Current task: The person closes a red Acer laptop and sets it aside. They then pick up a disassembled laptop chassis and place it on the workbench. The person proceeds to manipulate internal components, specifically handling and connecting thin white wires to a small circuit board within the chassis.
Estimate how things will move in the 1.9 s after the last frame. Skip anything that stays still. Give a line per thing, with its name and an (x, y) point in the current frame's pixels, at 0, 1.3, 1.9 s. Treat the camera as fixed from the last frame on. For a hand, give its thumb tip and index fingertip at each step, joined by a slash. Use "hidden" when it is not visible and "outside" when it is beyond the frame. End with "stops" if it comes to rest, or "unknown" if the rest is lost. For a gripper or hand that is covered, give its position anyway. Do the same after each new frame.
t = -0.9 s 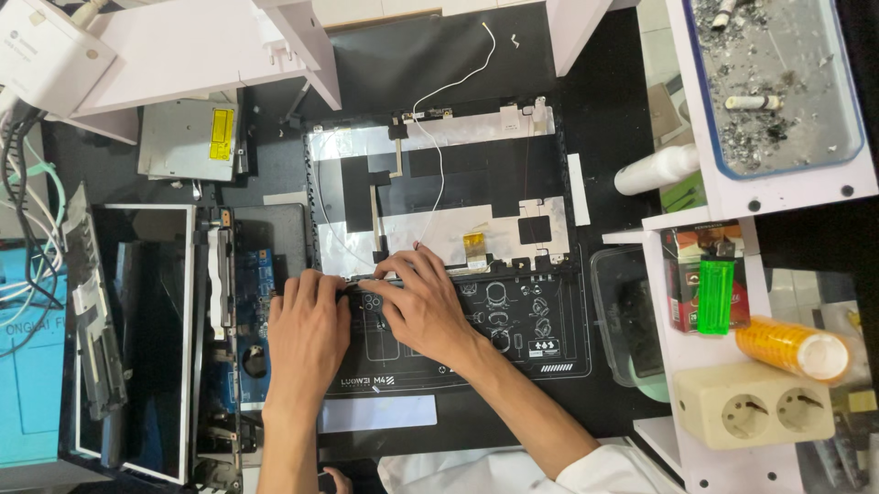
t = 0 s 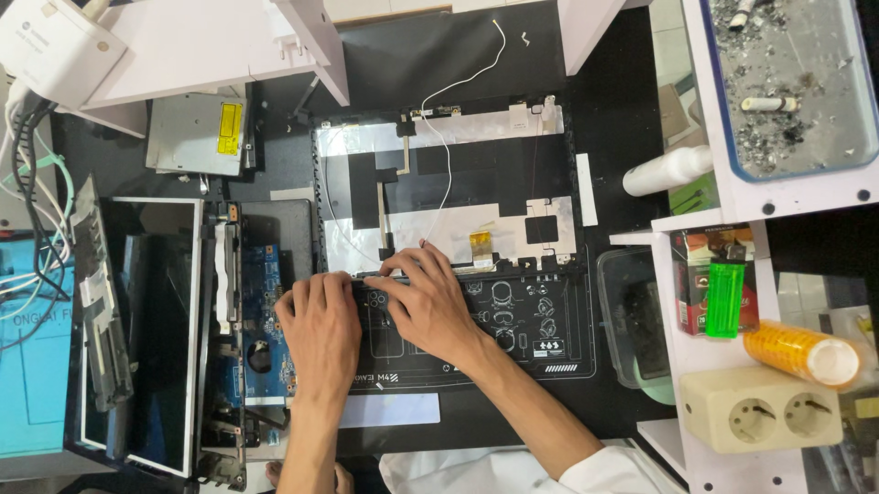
left hand: (348, 286)/(344, 280) (341, 309)/(352, 276) (333, 304)/(352, 277)

